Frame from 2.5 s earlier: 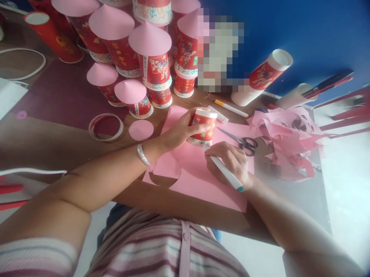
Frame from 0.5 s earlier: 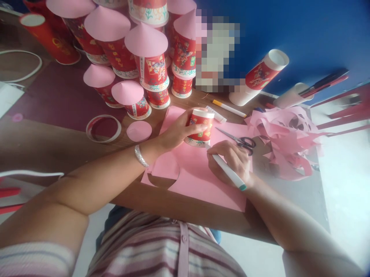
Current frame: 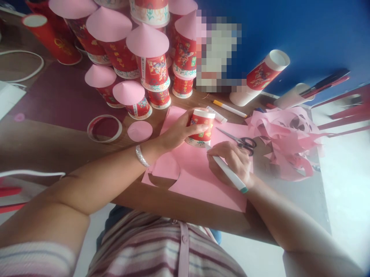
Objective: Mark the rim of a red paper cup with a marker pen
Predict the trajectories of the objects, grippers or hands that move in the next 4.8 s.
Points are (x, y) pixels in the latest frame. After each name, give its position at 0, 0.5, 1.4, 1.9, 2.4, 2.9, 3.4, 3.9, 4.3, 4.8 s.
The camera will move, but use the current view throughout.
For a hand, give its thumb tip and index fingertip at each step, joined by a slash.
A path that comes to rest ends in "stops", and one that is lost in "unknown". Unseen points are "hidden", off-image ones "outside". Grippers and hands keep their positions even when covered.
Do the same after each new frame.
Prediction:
white marker pen with green end: (228, 171) (227, 169) (227, 171) (229, 171) (226, 169) (228, 167) (229, 175) (225, 176) (222, 178) (225, 174)
right hand: (212, 151)/(208, 157) (213, 150)/(207, 155) (213, 151)/(208, 156) (214, 150)/(208, 155) (211, 150)/(207, 156) (214, 149)/(207, 152) (212, 154)/(208, 159) (209, 157)/(205, 164) (206, 160)/(203, 167) (210, 153)/(206, 159)

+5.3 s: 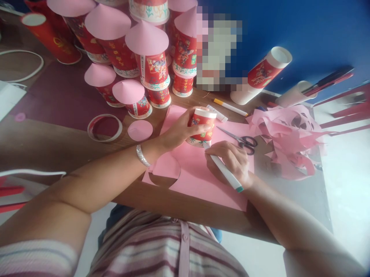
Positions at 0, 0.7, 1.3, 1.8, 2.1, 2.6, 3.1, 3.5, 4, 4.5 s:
left hand: (212, 127)/(208, 113) (211, 126)/(208, 113) (207, 121)/(206, 109) (212, 125)/(208, 110) (211, 123)/(208, 111) (215, 127)/(210, 115) stops
right hand: (210, 151)/(206, 156) (210, 153)/(205, 159) (207, 158)/(202, 163) (207, 158)/(201, 164) (206, 159)/(200, 165) (210, 157)/(206, 163) (212, 152)/(207, 157) stops

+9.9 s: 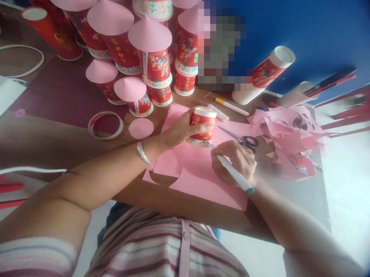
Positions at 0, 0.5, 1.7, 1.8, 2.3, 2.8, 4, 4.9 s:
white marker pen with green end: (233, 171) (228, 170) (229, 171) (228, 173) (226, 171) (227, 171) (230, 172) (226, 173)

